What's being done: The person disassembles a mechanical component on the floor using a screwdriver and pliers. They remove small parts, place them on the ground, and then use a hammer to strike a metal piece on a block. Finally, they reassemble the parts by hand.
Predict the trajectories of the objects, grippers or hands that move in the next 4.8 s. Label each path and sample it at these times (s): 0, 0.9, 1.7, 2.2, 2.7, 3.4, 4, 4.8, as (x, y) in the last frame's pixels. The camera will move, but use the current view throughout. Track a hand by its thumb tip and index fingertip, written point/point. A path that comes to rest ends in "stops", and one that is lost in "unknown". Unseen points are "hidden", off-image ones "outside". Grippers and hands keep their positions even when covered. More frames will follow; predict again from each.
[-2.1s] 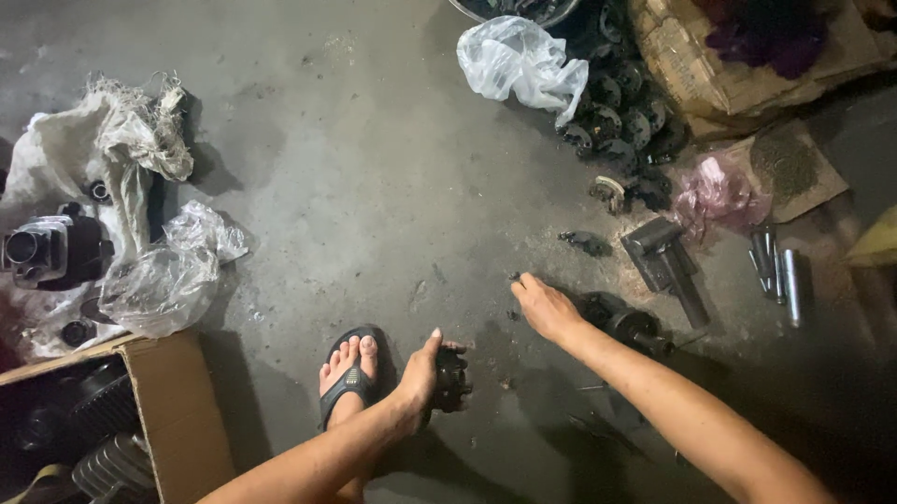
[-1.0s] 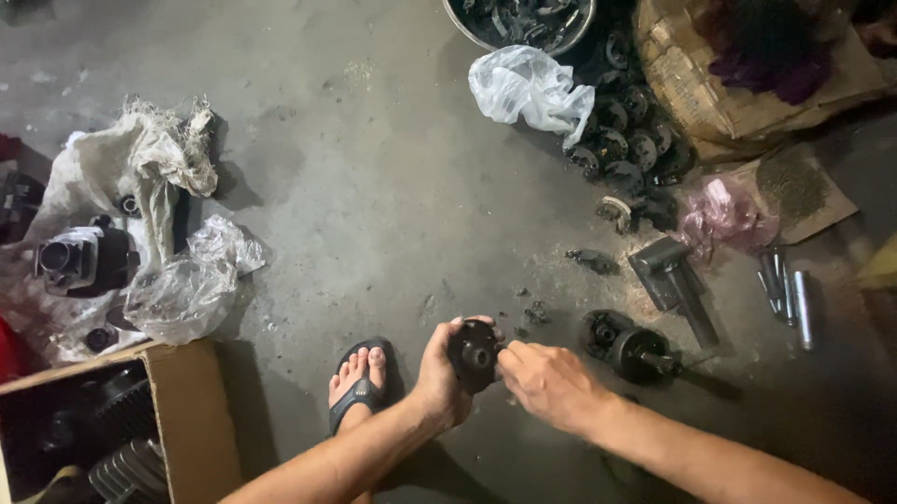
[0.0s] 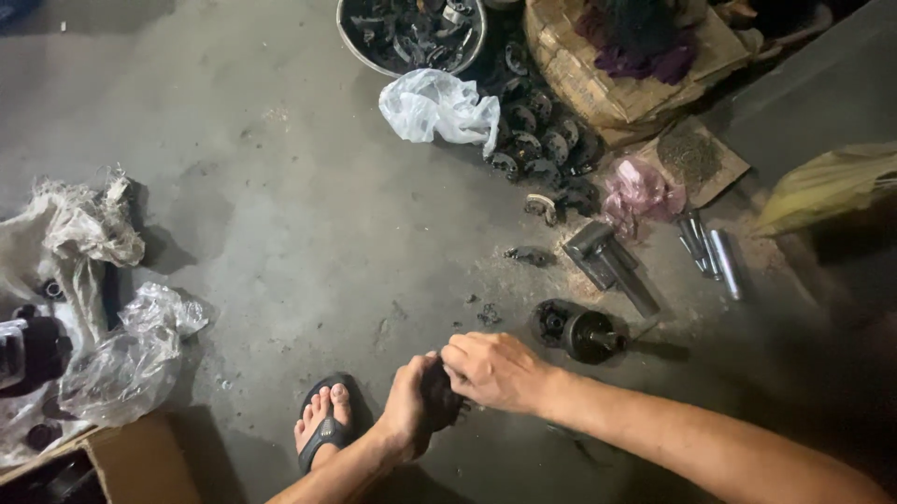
round black clutch plate with hub: (440, 393) (445, 363) (449, 358) (433, 352) (497, 355) (516, 349) (505, 343) (578, 300)
metal hammer: (614, 265) (614, 265) (614, 265) (614, 265) (612, 287) (717, 322) (712, 330) (712, 330)
left hand: (432, 352)/(450, 377) (426, 334)/(458, 341) (432, 333)/(463, 337) (415, 306)/(455, 316) (488, 310)/(522, 328) (531, 316)/(532, 323) (524, 350)/(522, 336) (591, 324)/(598, 280)
right hand: (453, 368)/(461, 360) (439, 408)/(453, 400) (441, 407)/(452, 399) (576, 277)/(586, 281) (602, 317)/(618, 308) (653, 332)/(660, 317) (610, 282)/(613, 269) (620, 294)/(618, 276)

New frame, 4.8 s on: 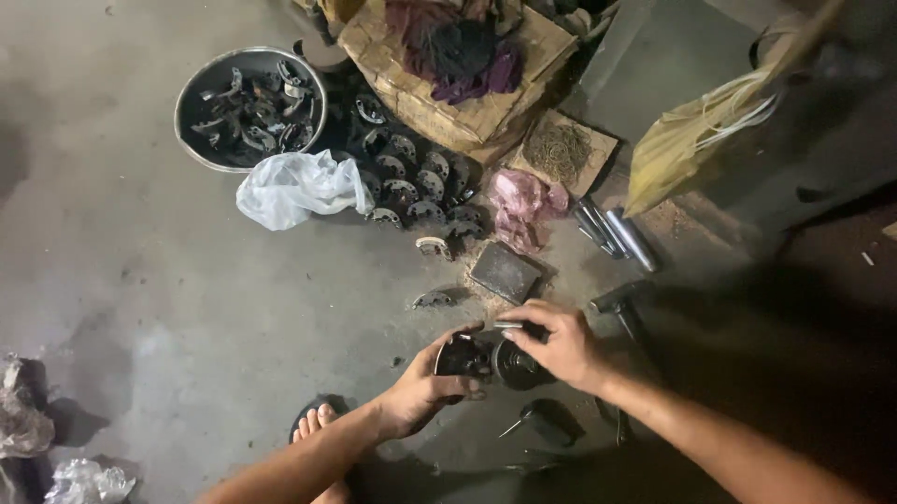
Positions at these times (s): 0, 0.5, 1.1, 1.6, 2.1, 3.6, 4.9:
round black clutch plate with hub: (461, 364) (497, 354) (502, 272) (505, 279) stops
metal hammer: (631, 326) (631, 326) (631, 326) (616, 315) (604, 306) (532, 273) (536, 279)
short metal pin: (509, 325) (509, 323) (523, 267) hidden hidden hidden hidden
left hand: (474, 391)/(483, 330) (515, 366)/(512, 311) (515, 299)/(484, 239) (520, 316)/(488, 256) (520, 314)/(490, 251) stops
right hand: (510, 334)/(504, 317) (513, 336)/(510, 316) (520, 272)/(516, 258) (572, 296)/(579, 278) (602, 322)/(615, 317) (530, 291)/(542, 295) (537, 293)/(549, 296)

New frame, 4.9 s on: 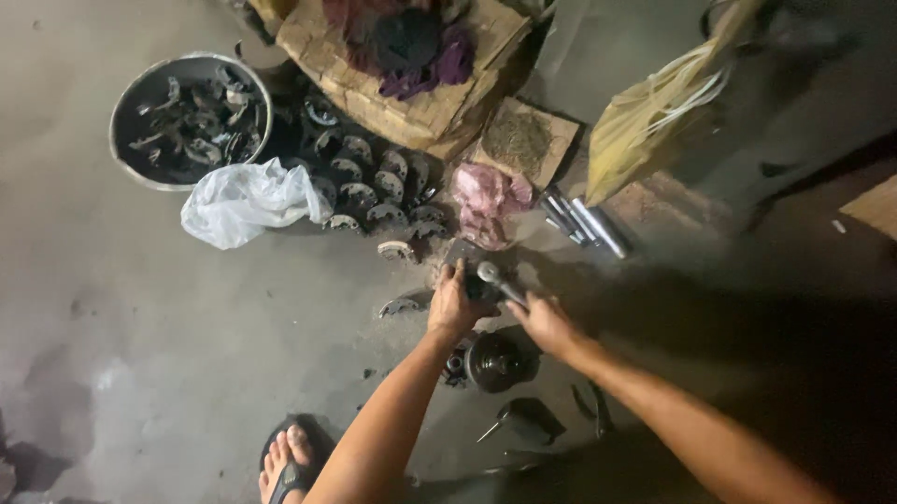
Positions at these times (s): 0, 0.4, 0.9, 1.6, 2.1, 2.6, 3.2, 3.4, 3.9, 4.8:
round black clutch plate with hub: (478, 286) (479, 287) (480, 288) (477, 290) (479, 291) (480, 290) (476, 306) (481, 304) (481, 283) (481, 280)
metal hammer: (507, 288) (510, 282) (525, 290) (570, 308) (577, 318) (577, 318) hidden hidden hidden (522, 281)
left hand: (496, 315)/(461, 257) (497, 321)/(458, 261) (496, 320)/(460, 259) (489, 323)/(465, 260) (486, 316)/(474, 258) (505, 307)/(478, 271) (492, 337)/(474, 286) (490, 338)/(475, 272) (492, 310)/(459, 254) (494, 307)/(458, 254)
right hand: (512, 299)/(525, 299) (513, 296)/(525, 298) (519, 299)/(527, 300) (571, 322)/(588, 316) (498, 288)/(493, 276) (506, 311)/(504, 299) (508, 295)/(495, 280) (505, 295)/(495, 280) (506, 281)/(502, 261) (525, 300)/(536, 303)

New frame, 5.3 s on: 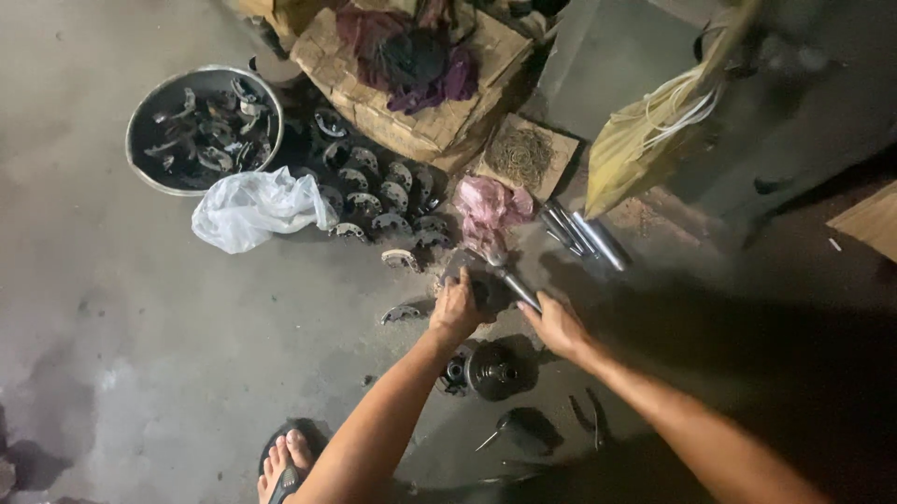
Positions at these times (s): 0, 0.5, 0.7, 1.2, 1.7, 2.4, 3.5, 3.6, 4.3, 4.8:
round black clutch plate with hub: (482, 293) (486, 286) (486, 293) (484, 290) (485, 291) (481, 291) (476, 316) (476, 313) (474, 300) (473, 298)
metal hammer: (516, 284) (529, 284) (504, 286) (513, 292) (515, 295) (576, 313) (576, 313) (576, 313) (564, 289) (546, 287)
left hand: (494, 322)/(458, 264) (495, 315)/(461, 261) (495, 316)/(462, 260) (492, 319)/(461, 262) (494, 320)/(461, 261) (484, 312)/(473, 259) (497, 345)/(471, 292) (494, 344)/(469, 288) (486, 325)/(466, 270) (488, 330)/(454, 266)
right hand: (523, 301)/(533, 307) (524, 301)/(534, 303) (515, 309)/(525, 304) (517, 309)/(531, 309) (520, 313)/(532, 316) (512, 295)/(500, 271) (503, 303)/(495, 288) (503, 304)/(495, 289) (538, 302)/(557, 282) (544, 307)/(557, 307)

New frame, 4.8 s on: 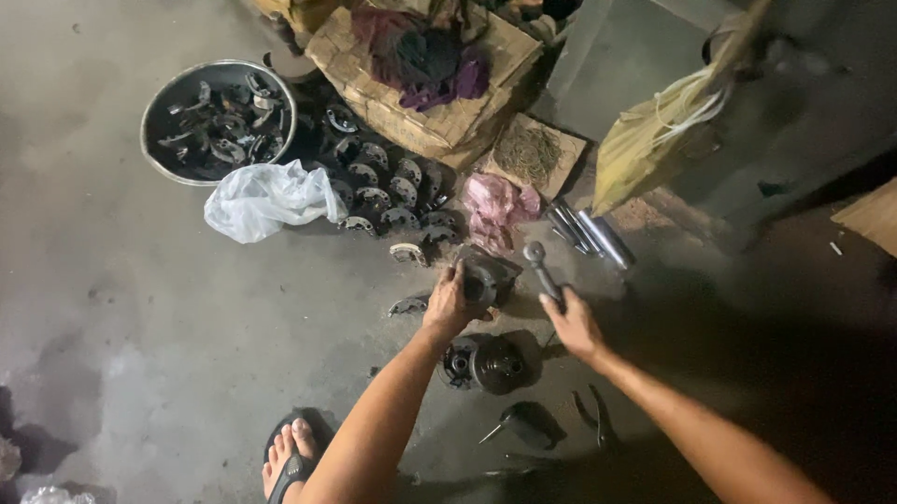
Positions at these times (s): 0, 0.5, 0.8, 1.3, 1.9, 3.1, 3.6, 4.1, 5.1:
round black clutch plate with hub: (476, 288) (480, 286) (481, 289) (480, 291) (483, 288) (484, 293) (466, 347) (379, 422) (331, 407)
metal hammer: (547, 280) (525, 274) (504, 277) (516, 290) (524, 287) (559, 296) (584, 319) stops
left hand: (490, 319)/(458, 257) (493, 312)/(457, 260) (492, 321)/(458, 259) (492, 319)/(460, 259) (493, 320)/(461, 262) (494, 325)/(460, 268) (464, 377)/(477, 311) (337, 403)/(389, 378) (297, 385)/(336, 355)
right hand: (545, 298)/(557, 300) (520, 292)/(530, 299) (508, 298)/(523, 302) (520, 309)/(534, 295) (521, 304)/(528, 315) (560, 317)/(573, 324) (509, 327)/(508, 311) (427, 409)/(434, 372) (356, 453)/(370, 442)

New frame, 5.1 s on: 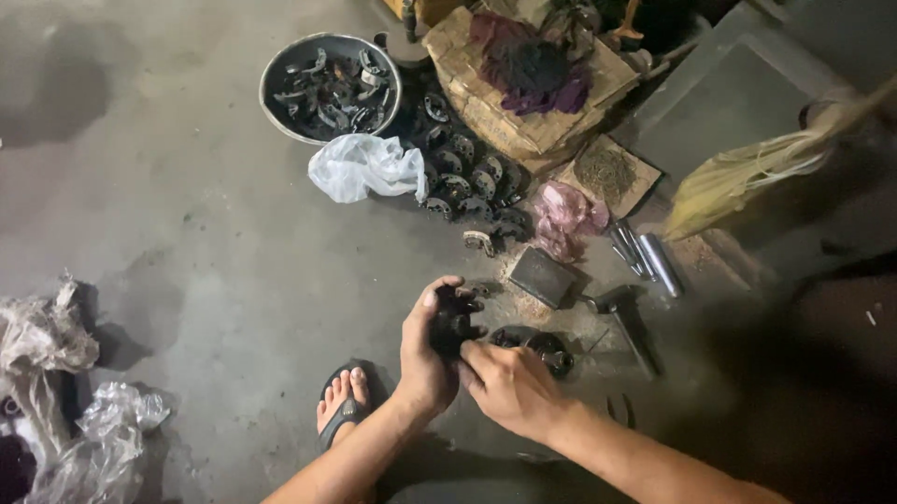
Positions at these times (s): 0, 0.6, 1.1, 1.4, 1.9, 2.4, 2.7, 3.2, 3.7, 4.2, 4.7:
round black clutch plate with hub: (453, 322) (456, 329) (465, 332) (461, 338) (460, 349) (433, 325) (406, 314) (397, 326) stops
dark round pulley with spring: (547, 353) (547, 353) (547, 353) (547, 353) (547, 353) (547, 353) (547, 353) (547, 353) (545, 347) (586, 331) (586, 331)
left hand: (427, 298)/(454, 284) (436, 296)/(463, 293) (446, 304)/(475, 308) (450, 310)/(475, 313) (451, 322)/(472, 322) (401, 284)/(432, 281) (296, 292)/(323, 280) (309, 302)/(330, 293) (408, 371)/(413, 370) (429, 437)/(435, 429) (387, 468)/(393, 459)
right hand: (458, 369)/(470, 364) (461, 361)/(472, 347) (465, 332)/(480, 327) (466, 333)/(469, 321) (465, 341)/(475, 338) (447, 311)/(454, 306) (410, 302)/(416, 301) (393, 315)/(403, 306) (553, 353)/(561, 350) (524, 353)/(497, 308) (573, 348)/(579, 338)

